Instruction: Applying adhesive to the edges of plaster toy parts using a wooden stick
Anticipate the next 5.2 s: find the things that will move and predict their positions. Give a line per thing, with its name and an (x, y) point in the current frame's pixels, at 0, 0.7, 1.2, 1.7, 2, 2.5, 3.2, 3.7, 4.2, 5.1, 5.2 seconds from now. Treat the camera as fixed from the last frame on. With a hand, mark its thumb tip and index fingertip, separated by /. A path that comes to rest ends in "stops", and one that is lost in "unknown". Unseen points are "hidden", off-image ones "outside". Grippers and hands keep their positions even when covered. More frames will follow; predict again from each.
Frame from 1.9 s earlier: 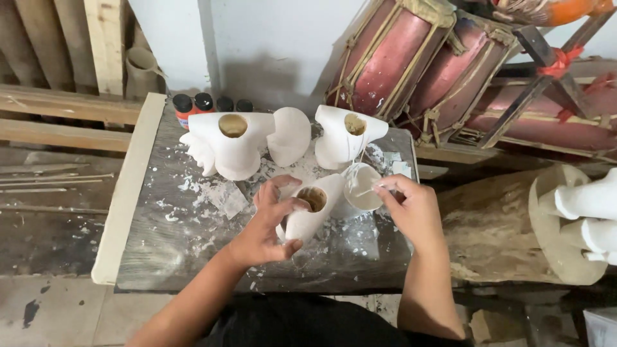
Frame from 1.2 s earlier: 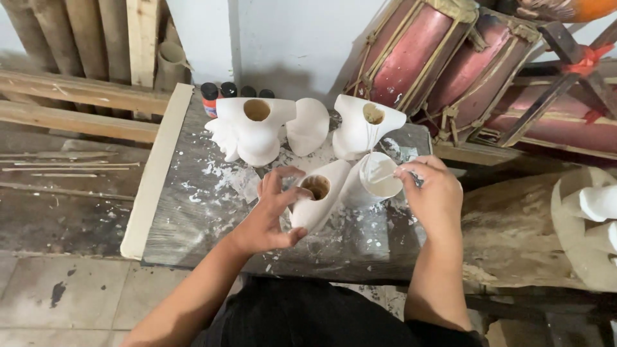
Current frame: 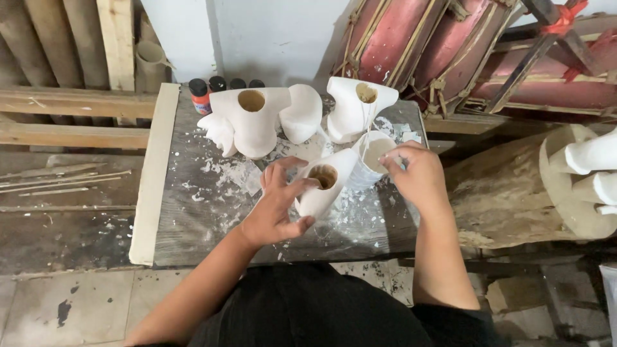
white hollow torso-shaped toy part: (324, 186) (313, 166) (313, 166) (313, 166) (315, 165) (312, 165) (312, 164) (307, 160) (306, 159) (303, 156) (301, 157)
thin white-coated wooden stick: (384, 161) (378, 154) (383, 147) (375, 148) (390, 137) (402, 134) (384, 143) (392, 143) (389, 155) (389, 154) (391, 161)
left hand: (314, 224)/(317, 189) (296, 197)/(306, 170) (296, 198)/(305, 171) (298, 197)/(304, 171) (299, 199)/(305, 172) (296, 198)/(302, 171) (296, 196)/(301, 171) (289, 185)/(295, 163) (289, 185)/(294, 164) (304, 189)/(290, 159) (303, 189)/(288, 158)
right hand: (381, 161)/(383, 160) (380, 155)/(379, 150) (397, 136)/(401, 134) (379, 150)/(377, 150) (407, 130)/(408, 129) (423, 125)/(425, 126) (388, 142)/(388, 142) (400, 142)/(397, 144) (388, 157)/(390, 153) stops

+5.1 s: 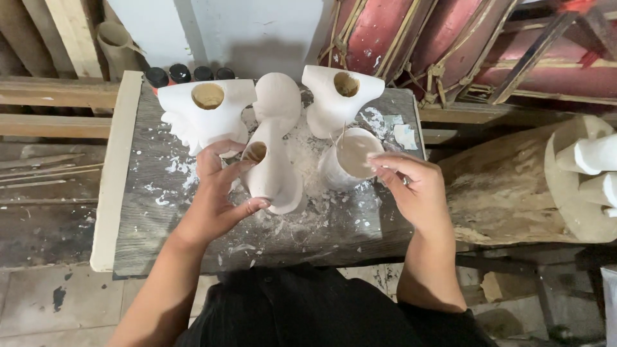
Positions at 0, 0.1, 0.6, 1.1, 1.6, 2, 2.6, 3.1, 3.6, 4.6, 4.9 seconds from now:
thin white-coated wooden stick: (371, 165) (374, 172) (394, 151) (332, 180) (310, 201) (309, 205) (309, 206) (312, 203) (319, 190) (316, 200) (300, 217)
left hand: (271, 204)/(258, 168) (271, 204)/(256, 168) (255, 202)/(251, 172) (249, 204)/(254, 163) (249, 202)/(254, 166) (246, 201)/(251, 167) (246, 206)/(250, 169) (252, 208)/(258, 171) (246, 208)/(253, 169) stops
right hand: (372, 167)/(366, 161) (374, 171)/(369, 165) (445, 145)/(436, 145) (362, 179)/(369, 175) (337, 207)/(348, 211) (335, 210)/(346, 217) (336, 214)/(343, 222) (337, 216)/(345, 224) (345, 206)/(352, 214) (337, 214)/(344, 222) (325, 230)/(333, 237)

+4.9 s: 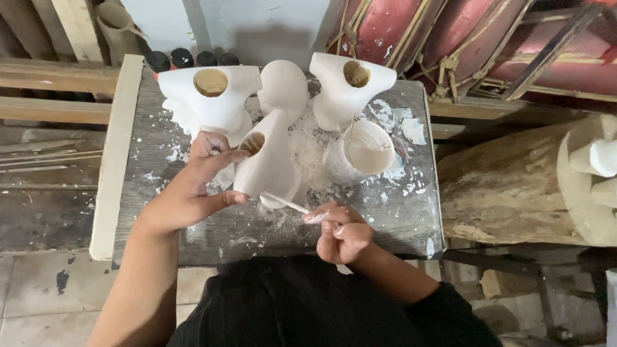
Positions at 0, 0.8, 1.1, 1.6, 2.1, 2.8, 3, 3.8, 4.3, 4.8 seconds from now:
thin white-coated wooden stick: (305, 211) (312, 205) (328, 187) (318, 193) (313, 197) (326, 187) (322, 187) (316, 190) (324, 178) (330, 171)
right hand: (330, 226)/(338, 233) (341, 212)/(352, 220) (357, 192)/(367, 197) (348, 191)/(360, 195) (340, 195)/(353, 200) (357, 184)/(367, 190) (349, 185)/(359, 190) (346, 183)/(357, 189) (350, 177)/(360, 182) (354, 172)/(363, 178)

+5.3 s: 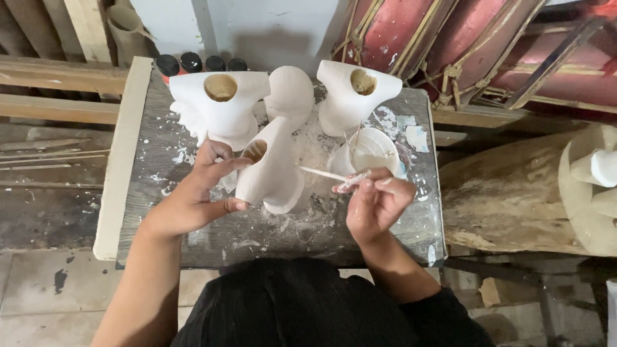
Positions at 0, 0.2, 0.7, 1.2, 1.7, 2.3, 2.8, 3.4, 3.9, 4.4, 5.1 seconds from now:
thin white-coated wooden stick: (343, 178) (330, 182) (306, 183) (296, 182) (294, 182) (296, 194) (338, 203) (339, 186) (334, 197) (326, 213) (311, 221)
left hand: (249, 204)/(255, 165) (256, 206)/(264, 162) (244, 212)/(257, 174) (232, 213)/(251, 177) (229, 214)/(246, 176) (229, 215)/(248, 176) (244, 209)/(255, 167) (245, 206)/(257, 167) (242, 204)/(254, 166) stops
right hand: (371, 182)/(379, 188) (343, 207)/(348, 216) (327, 173)/(330, 152) (317, 163)/(325, 145) (317, 161)/(326, 153) (324, 179)/(333, 179) (349, 203)/(358, 197) (334, 191)/(352, 195) (329, 201)/(340, 202) (320, 214)/(329, 215) (307, 220)/(313, 221)

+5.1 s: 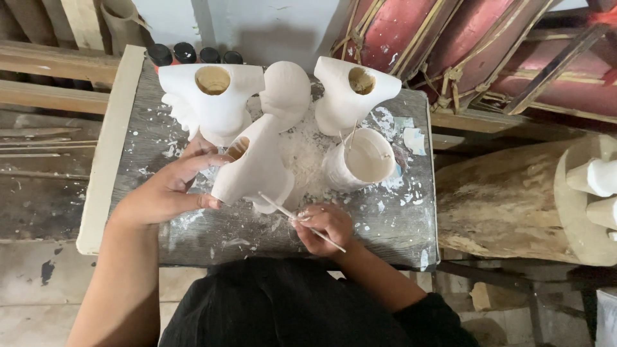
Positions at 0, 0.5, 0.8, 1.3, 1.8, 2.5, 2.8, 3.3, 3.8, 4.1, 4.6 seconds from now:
thin white-coated wooden stick: (303, 223) (312, 209) (305, 222) (314, 205) (304, 223) (314, 209) (298, 228) (297, 227) (301, 225) (301, 231) (309, 220)
right hand: (298, 221)/(304, 223) (304, 208)/(312, 212) (300, 219)/(306, 225) (309, 205)/(316, 210) (293, 224)/(304, 226) (306, 209)/(306, 210) (293, 229)/(293, 230) (292, 229)/(292, 229) (295, 227)/(294, 226) (298, 233)/(296, 231) (305, 222)/(304, 221)

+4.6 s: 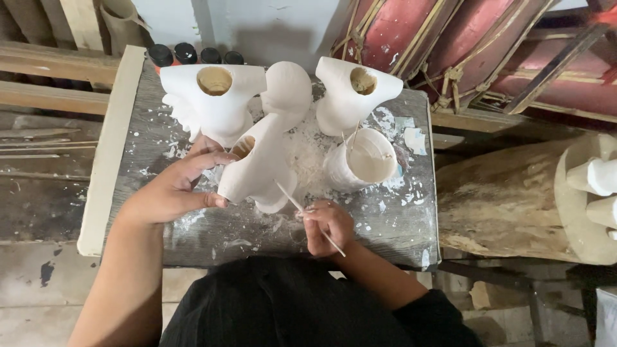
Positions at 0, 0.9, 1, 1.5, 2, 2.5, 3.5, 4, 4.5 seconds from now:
thin white-coated wooden stick: (310, 219) (289, 235) (307, 220) (310, 190) (302, 239) (312, 195) (291, 172) stops
left hand: (229, 202)/(244, 166) (232, 201)/(248, 166) (230, 202)/(244, 167) (227, 198)/(243, 166) (227, 199)/(243, 167) (219, 197)/(236, 167) (205, 201)/(230, 166) stops
right hand: (307, 221)/(306, 220) (285, 238)/(284, 238) (296, 219)/(298, 214) (309, 187)/(306, 191) (290, 240)/(292, 234) (310, 195)/(315, 193) (297, 166)/(295, 172) (299, 162)/(301, 169) (298, 158)/(302, 173)

